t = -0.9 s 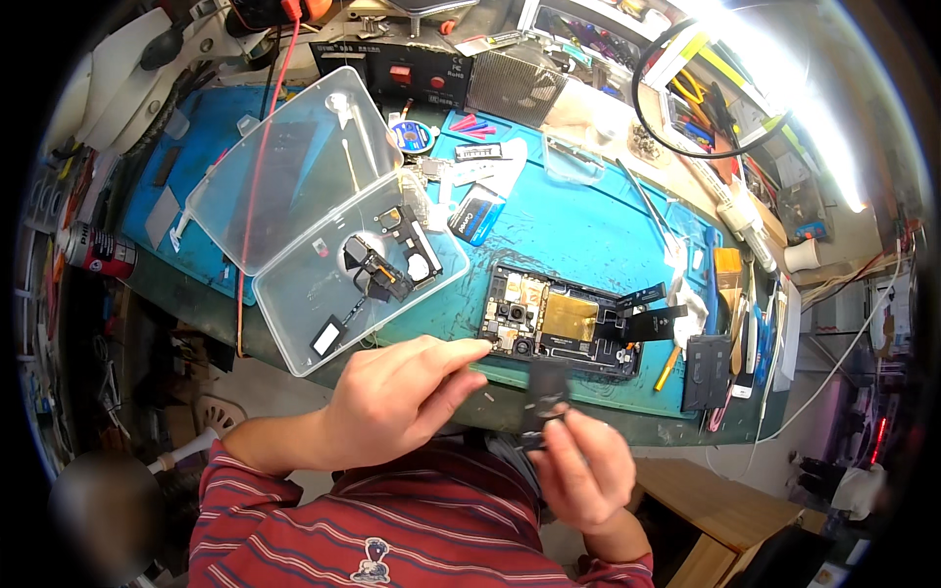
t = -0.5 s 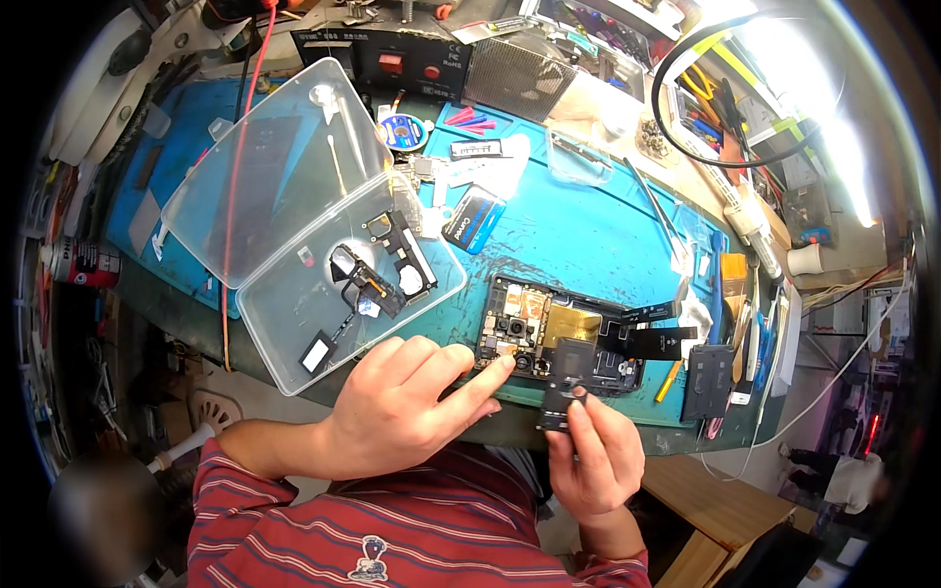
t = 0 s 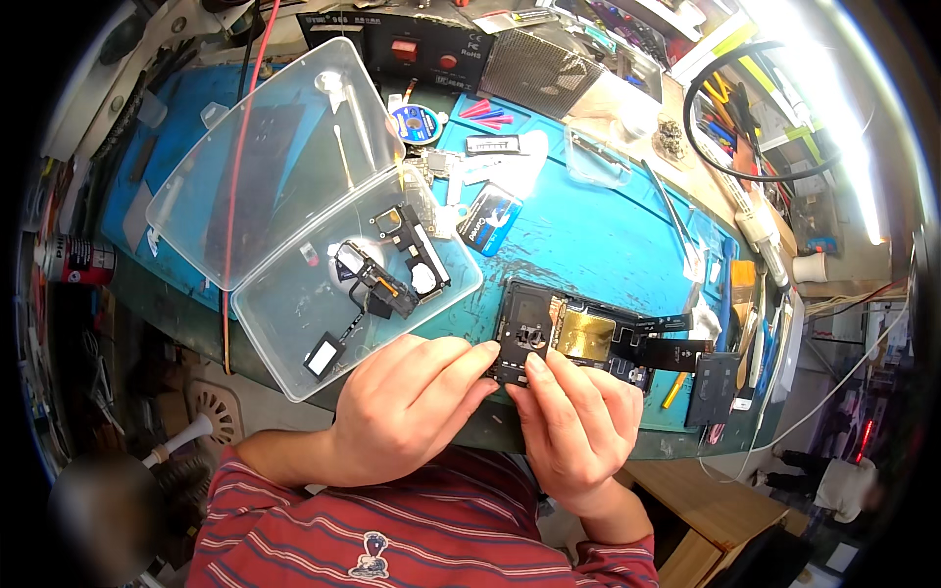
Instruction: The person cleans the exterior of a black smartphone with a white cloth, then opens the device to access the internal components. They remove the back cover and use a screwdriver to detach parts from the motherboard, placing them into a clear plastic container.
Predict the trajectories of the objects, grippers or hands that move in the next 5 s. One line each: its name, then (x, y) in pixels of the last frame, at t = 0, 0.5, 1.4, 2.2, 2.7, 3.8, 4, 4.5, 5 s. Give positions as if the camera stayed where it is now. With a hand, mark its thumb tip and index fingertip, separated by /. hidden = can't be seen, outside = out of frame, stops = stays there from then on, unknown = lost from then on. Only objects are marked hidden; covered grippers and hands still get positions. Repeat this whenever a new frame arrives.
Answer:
black motherboard cover plate: (525, 335) (550, 337) (579, 326) (528, 335) (526, 332) (516, 329) stops
left hand: (479, 385)/(490, 347) (478, 384)/(493, 341) (477, 383)/(494, 337) (473, 384)/(493, 341) (472, 383)/(494, 346) (463, 378)/(489, 353) (468, 378)/(488, 353) (461, 377)/(485, 355) (483, 369)/(513, 312)
right hand: (521, 384)/(537, 358) (537, 384)/(559, 361) (560, 377)/(592, 348) (523, 387)/(535, 360) (524, 383)/(532, 354) (522, 389)/(545, 360) (519, 387)/(542, 358) (516, 383)/(539, 348) (513, 383)/(530, 352)

